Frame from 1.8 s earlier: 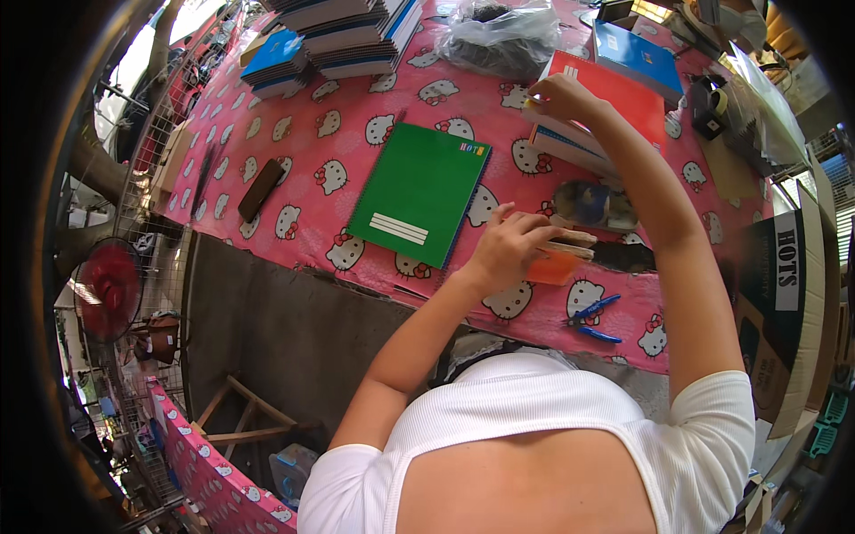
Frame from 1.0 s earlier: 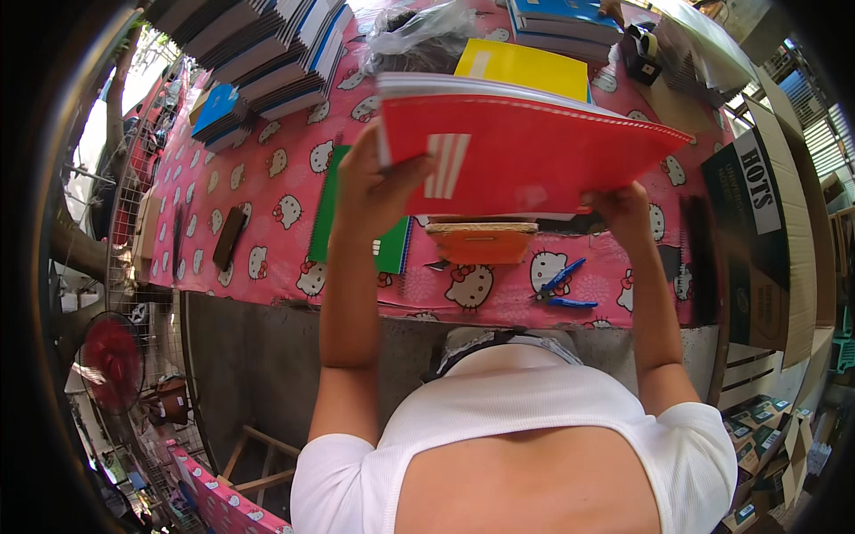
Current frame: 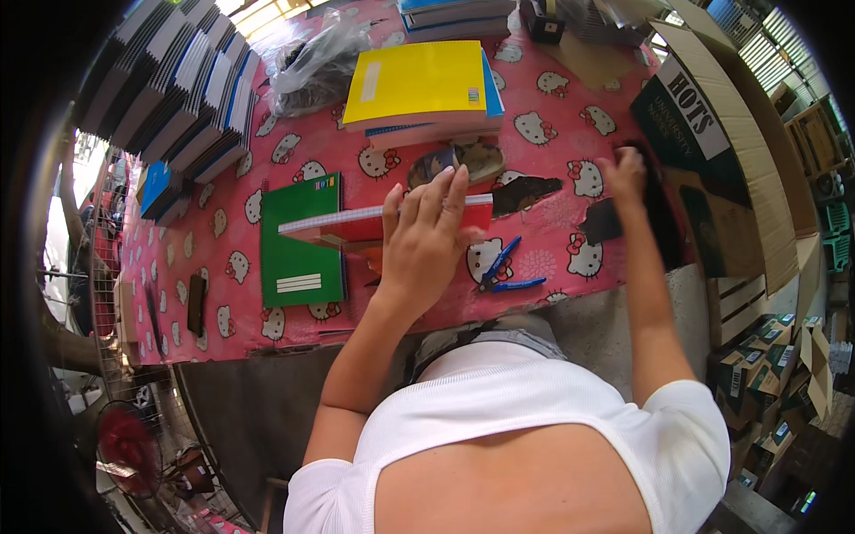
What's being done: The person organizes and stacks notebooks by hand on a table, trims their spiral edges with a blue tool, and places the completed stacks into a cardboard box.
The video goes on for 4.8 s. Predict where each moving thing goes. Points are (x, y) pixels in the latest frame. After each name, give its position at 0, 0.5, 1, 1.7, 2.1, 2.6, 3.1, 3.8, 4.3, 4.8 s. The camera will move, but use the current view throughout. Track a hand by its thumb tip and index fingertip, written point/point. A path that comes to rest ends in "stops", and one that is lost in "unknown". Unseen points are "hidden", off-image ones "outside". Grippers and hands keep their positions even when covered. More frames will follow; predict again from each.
red notebook: (381, 223) (368, 225) (363, 232) (363, 233) (358, 237) (356, 240) (347, 234) (414, 232) (426, 232) (424, 230)
blue-strapped slipper: (457, 164) (457, 164) (457, 164) (457, 164) (457, 164) (452, 167) (566, 153) (592, 159) (510, 174) (435, 164)
black spiral coil: hidden hidden (546, 211) (518, 209) (509, 213) (523, 215) (531, 215) (538, 218) (515, 220) (467, 208)
left hand: (477, 234)/(460, 174) (467, 214)/(459, 196) (465, 224)/(453, 211) (461, 221)/(446, 207) (454, 225)/(444, 213) (460, 240)/(444, 220) (445, 234)/(430, 221) (448, 234)/(428, 222) (446, 229)/(424, 217) (405, 227)/(377, 215)
right hand: (585, 167)/(603, 151) (603, 170)/(607, 166) (508, 216)/(506, 196) (496, 213)/(500, 203) (492, 213)/(494, 203) (481, 177)/(474, 153) (507, 194)/(491, 162) (535, 197)/(519, 174) (502, 186)/(489, 157) (463, 179)/(438, 154)

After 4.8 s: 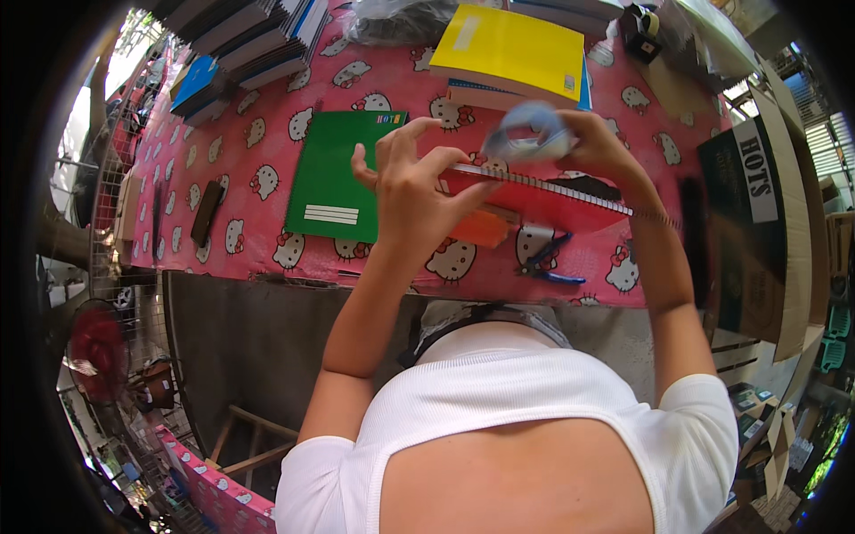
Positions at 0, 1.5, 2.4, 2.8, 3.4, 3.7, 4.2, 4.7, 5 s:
red notebook: (521, 198) (425, 178) (407, 125) (266, 131) (373, 171) stops
yellow notebook: (509, 52) (509, 52) (509, 52) (522, 49) (520, 45) (522, 43) (460, 98) (502, 137) (457, 157)
orange wooden notebook holder: (481, 227) (481, 227) (481, 227) (481, 227) (471, 166) (488, 181) (478, 203) stops
black spiral coil: (561, 191) (510, 195) (402, 97) (316, 151) (396, 196) stops
left hand: (487, 187)/(464, 164) (493, 247)/(495, 233) (324, 137)/(306, 136) (325, 37)/(318, 37) (469, 186)/(472, 154) (478, 186)/(498, 165) (410, 89)/(417, 93) (396, 112)/(383, 70) (522, 159)/(525, 102)
right hand: (554, 161)/(538, 128) (534, 278)/(540, 242) (539, 261)/(548, 237) (476, 75)/(469, 60) (446, 71)/(436, 61) (443, 63)/(429, 57) (460, 160)/(434, 131) (549, 190)/(553, 176) (534, 208)/(535, 196)

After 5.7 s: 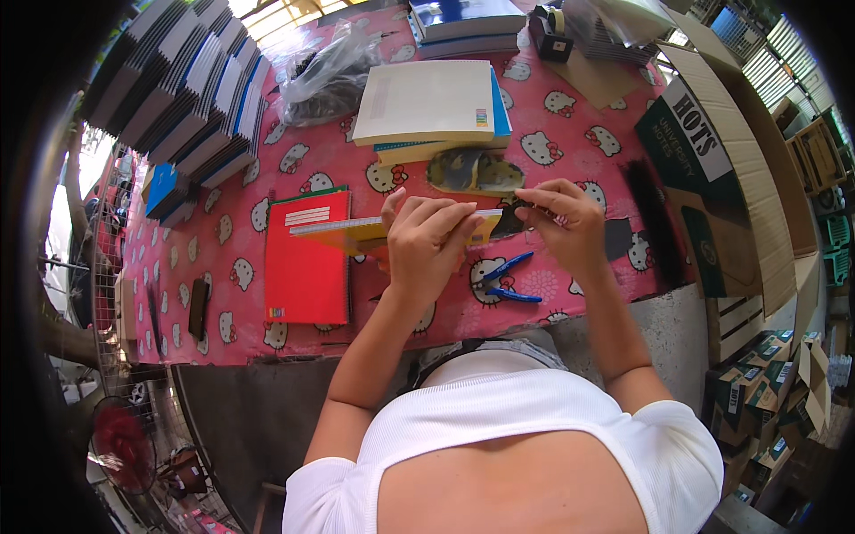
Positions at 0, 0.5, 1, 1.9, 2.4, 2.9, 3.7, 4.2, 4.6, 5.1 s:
yellow notebook: (381, 232) (373, 230) (373, 234) (371, 232) (407, 226) (395, 229) (381, 231) (371, 243) (378, 238) (287, 239)
blue-strapped slipper: (474, 172) (474, 172) (474, 172) (573, 169) (455, 172) (437, 126) (453, 170) (455, 188) stops
blue cutting pliers: (504, 282) (504, 282) (504, 282) (504, 282) (504, 282) (504, 282) (504, 282) (507, 286) (473, 300) (506, 281)
black spiral coil: (554, 214) (530, 204) (526, 215) (538, 226) (487, 215) (445, 207) (398, 201) (433, 235) (440, 233) (235, 239)
left hand: (475, 218)/(469, 208) (468, 212)/(454, 200) (466, 226)/(457, 215) (470, 226)/(447, 220) (426, 226)/(397, 213) (369, 222)/(331, 211) (320, 202)/(307, 193) (436, 280)/(420, 279) (436, 283)/(423, 284) (238, 300)/(242, 312)
right hand: (520, 216)/(517, 192) (512, 202)/(507, 189) (492, 215)/(498, 198) (527, 203)/(508, 176) (488, 191)/(456, 158) (432, 181)/(400, 148) (474, 193)/(470, 170) (501, 301)/(505, 267) (481, 311)/(475, 287) (497, 258)/(495, 228)

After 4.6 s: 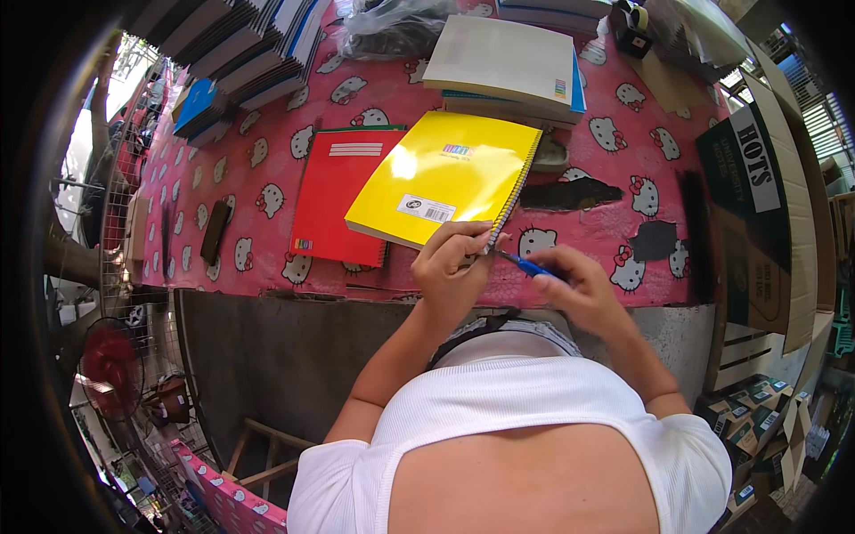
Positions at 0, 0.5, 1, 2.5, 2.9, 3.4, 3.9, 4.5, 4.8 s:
yellow notebook: (448, 180) (331, 168) (327, 195) stops
white notebook: (501, 60) (501, 60) (495, 51) (503, 55) (498, 54) (501, 53) (514, 46) (529, 123) (509, 153)
orange wooden notebook holder: (478, 210) (478, 210) (498, 196) (486, 207) stops
blue cutting pliers: (529, 267) (556, 256) stops
black spiral coil: (517, 190) (276, 160) (291, 202) stops
left hand: (496, 241)/(484, 239) (265, 224)/(266, 238) (482, 207)/(470, 160) (433, 156)/(432, 142) (426, 156)/(425, 142) (425, 150)/(424, 136) (430, 101)/(435, 97) (430, 117)/(423, 89) (423, 169)/(395, 133)
right hand: (537, 279)/(533, 254) (551, 230)/(556, 200) (433, 85)/(433, 82) (441, 76)/(429, 69) (441, 80)/(444, 80) (438, 69)/(443, 66) (449, 54)/(458, 52) (572, 181)/(579, 161) (544, 203)/(549, 187)

